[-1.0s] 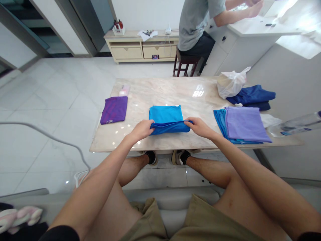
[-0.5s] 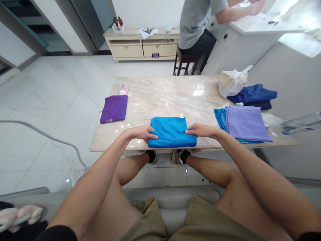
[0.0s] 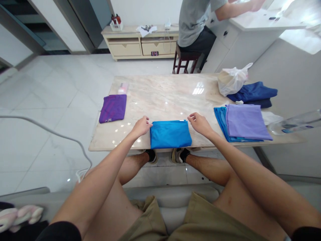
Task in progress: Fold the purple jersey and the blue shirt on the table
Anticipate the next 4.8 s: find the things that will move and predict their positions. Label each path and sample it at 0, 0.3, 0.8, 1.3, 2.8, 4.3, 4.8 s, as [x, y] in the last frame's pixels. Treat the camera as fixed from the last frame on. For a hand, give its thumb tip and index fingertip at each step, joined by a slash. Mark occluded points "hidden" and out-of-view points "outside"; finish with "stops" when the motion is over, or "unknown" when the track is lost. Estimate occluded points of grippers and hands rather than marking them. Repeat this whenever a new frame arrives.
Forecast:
bright blue shirt: [171, 134] [170, 134] [172, 134] [171, 129] [172, 129] [142, 118] [104, 141]
left hand: [153, 125]/[150, 122] [159, 134]/[152, 136] [163, 135]/[159, 133] [164, 128]/[160, 125] [160, 130]/[158, 130] [142, 106]/[137, 107] [87, 127]/[82, 129]
right hand: [187, 118]/[188, 119] [183, 127]/[190, 134] [179, 131]/[187, 134] [181, 124]/[185, 128] [185, 126]/[187, 130] [183, 116]/[188, 115] [179, 120]/[184, 120]

